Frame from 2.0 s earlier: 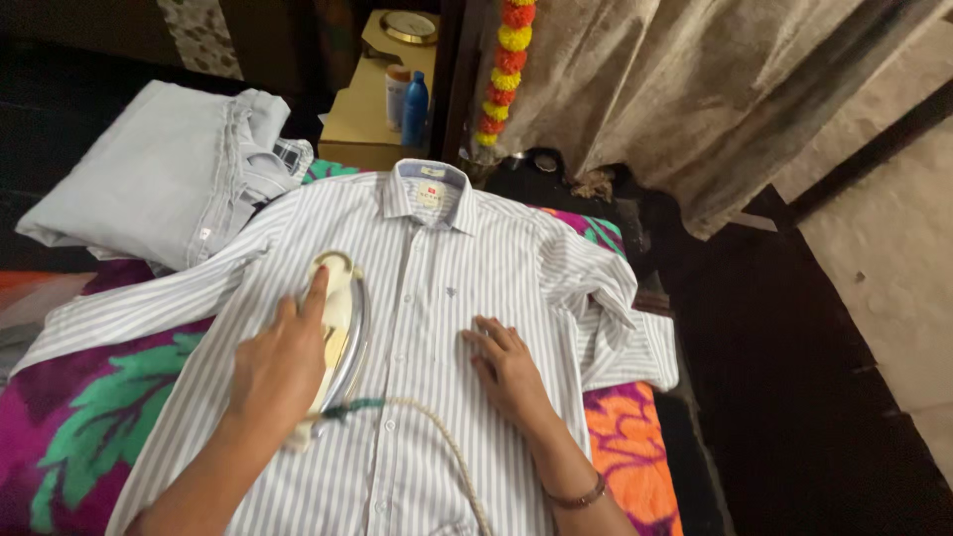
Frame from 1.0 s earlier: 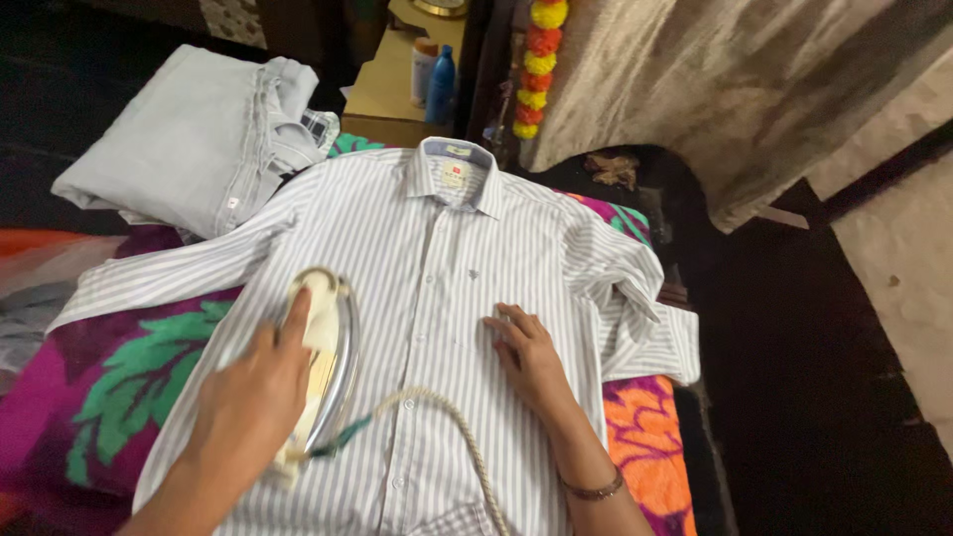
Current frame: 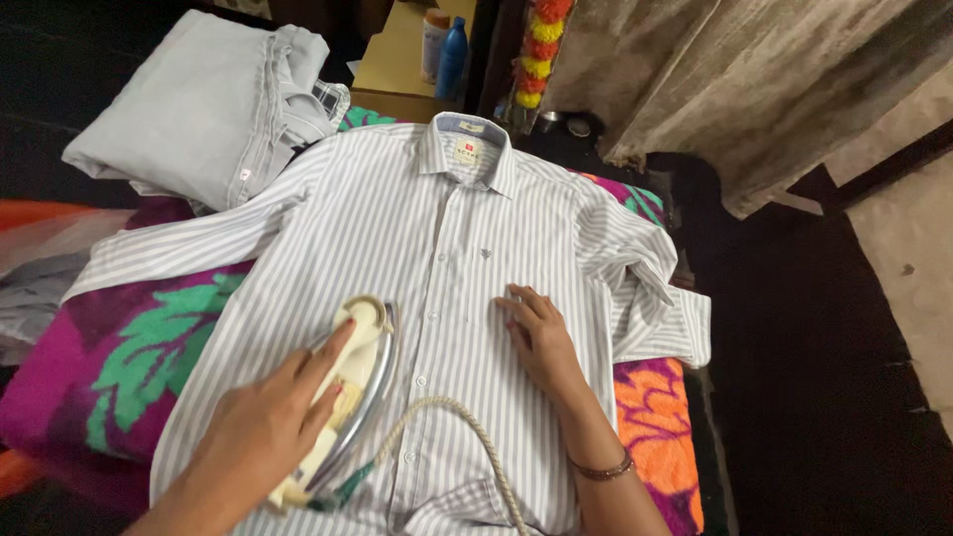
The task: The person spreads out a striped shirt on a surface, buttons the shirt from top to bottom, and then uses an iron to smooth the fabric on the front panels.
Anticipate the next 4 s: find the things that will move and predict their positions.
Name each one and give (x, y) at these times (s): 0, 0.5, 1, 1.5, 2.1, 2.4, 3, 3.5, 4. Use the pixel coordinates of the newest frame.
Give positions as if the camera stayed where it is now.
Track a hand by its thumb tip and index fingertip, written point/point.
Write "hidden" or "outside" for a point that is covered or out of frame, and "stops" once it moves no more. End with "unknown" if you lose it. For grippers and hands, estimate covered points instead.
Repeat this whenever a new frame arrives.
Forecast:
cream electric iron: (345, 399) (413, 245) (377, 339) (406, 267) (366, 354) (382, 345) (395, 268) (370, 293) (389, 220)
left hand: (337, 393)/(347, 318) (414, 227)/(418, 179) (369, 329)/(382, 264) (405, 251)/(414, 201) (360, 346)/(368, 279) (372, 336)/(380, 273) (387, 250)/(395, 199) (365, 282)/(365, 224) (392, 203)/(386, 151)

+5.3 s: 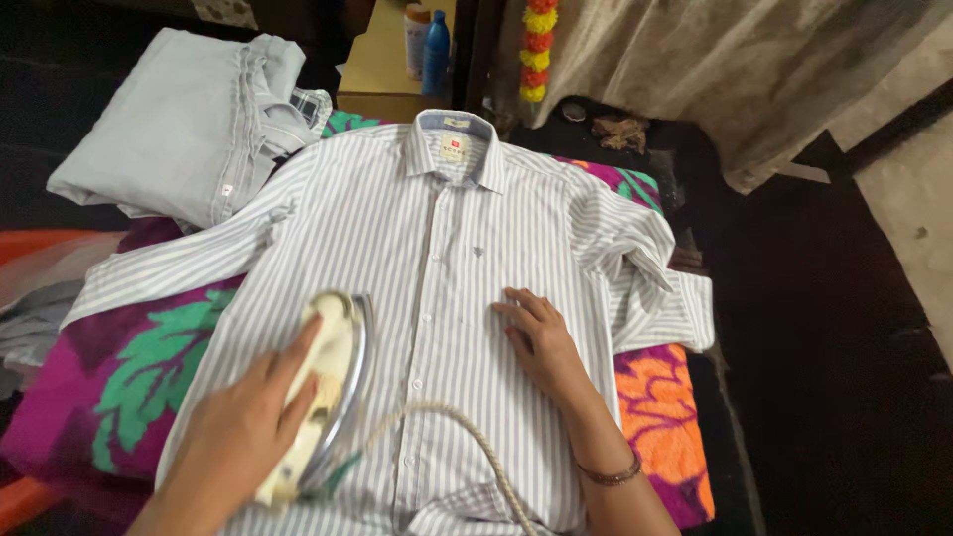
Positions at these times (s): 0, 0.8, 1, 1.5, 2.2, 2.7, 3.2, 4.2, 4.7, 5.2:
cream electric iron: (328, 398) (390, 294) (372, 400) (387, 358) (308, 401) (331, 252) (322, 317) (361, 291) (399, 210) (330, 392)
left hand: (314, 387)/(316, 312) (395, 281)/(389, 223) (371, 396)/(364, 322) (376, 349)/(371, 285) (293, 395)/(278, 322) (325, 234)/(316, 178) (300, 307)/(300, 243) (351, 276)/(354, 222) (396, 186)/(401, 149) (318, 382)/(321, 309)

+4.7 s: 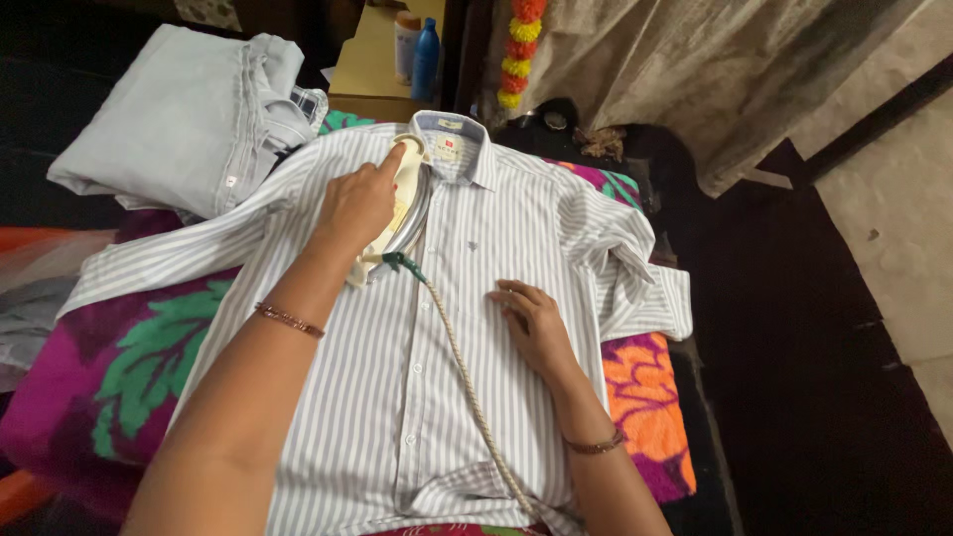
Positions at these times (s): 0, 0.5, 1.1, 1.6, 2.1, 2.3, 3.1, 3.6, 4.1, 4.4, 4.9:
cream electric iron: (396, 208) (336, 376) (387, 253) (343, 393) (374, 249) (360, 288) (370, 184) (334, 323) (353, 256) (327, 374) (349, 371)
left hand: (394, 185)/(399, 150) (324, 367)/(327, 297) (387, 238)/(387, 188) (330, 383)/(338, 311) (371, 235)/(368, 179) (350, 269)/(349, 211) (370, 176)/(362, 116) (314, 292)/(317, 247) (353, 217)/(350, 175) (321, 341)/(327, 286) (344, 342)/(359, 285)

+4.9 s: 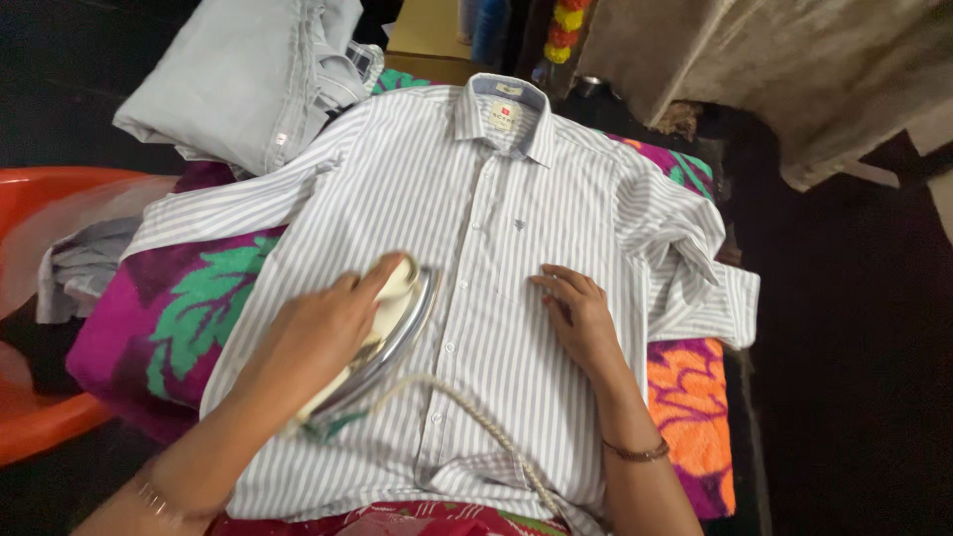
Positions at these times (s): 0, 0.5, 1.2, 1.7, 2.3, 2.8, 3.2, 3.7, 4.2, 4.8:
cream electric iron: (377, 342) (367, 386) (428, 252) (402, 334) (426, 243) (431, 229) (437, 175) (412, 231) (426, 181) (374, 284)
left hand: (374, 312)/(393, 256) (385, 346)/(393, 276) (443, 206)/(438, 162) (416, 293)/(417, 232) (443, 201)/(436, 158) (443, 186)/(437, 146) (453, 133)/(444, 97) (426, 186)/(419, 149) (434, 138)/(422, 101) (375, 242)/(369, 193)

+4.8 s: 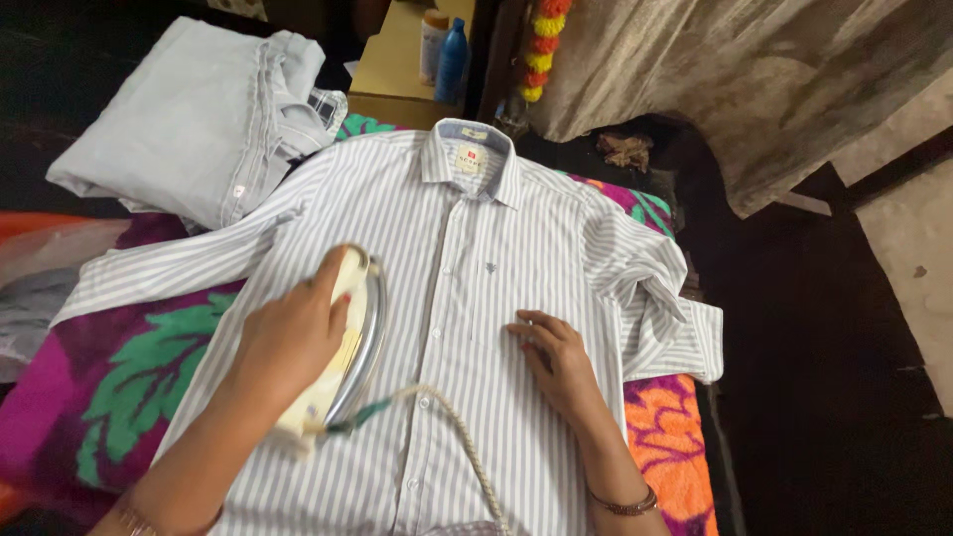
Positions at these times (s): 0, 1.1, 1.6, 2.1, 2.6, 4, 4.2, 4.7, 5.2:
cream electric iron: (344, 345) (330, 369) (362, 341) (377, 378) (395, 336) (335, 384) (346, 326) (337, 301) (310, 401)
left hand: (344, 301)/(337, 252) (332, 330)/(326, 278) (370, 298)/(368, 249) (388, 338)/(387, 285) (407, 292)/(405, 248) (334, 339)/(320, 277) (346, 286)/(336, 240) (349, 254)/(335, 212) (316, 355)/(303, 296)

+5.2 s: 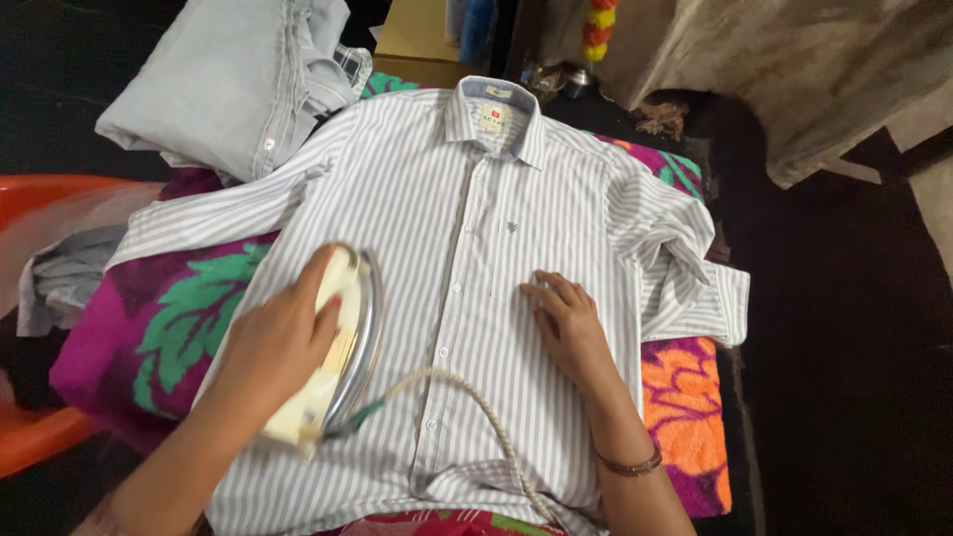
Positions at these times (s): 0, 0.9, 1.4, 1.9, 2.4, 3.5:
cream electric iron: (332, 347) (338, 382) (498, 376) (532, 384) (533, 369) (574, 380)
left hand: (337, 304)/(323, 248) (329, 325)/(303, 269) (527, 344)/(505, 277) (526, 431)/(539, 369) (444, 428)/(451, 387) (438, 422)/(443, 396)
right hand: (538, 312)/(525, 286) (456, 518)/(433, 446) (643, 482)/(654, 410) (566, 413)/(573, 347) (587, 386)/(563, 326) (620, 393)/(610, 339)

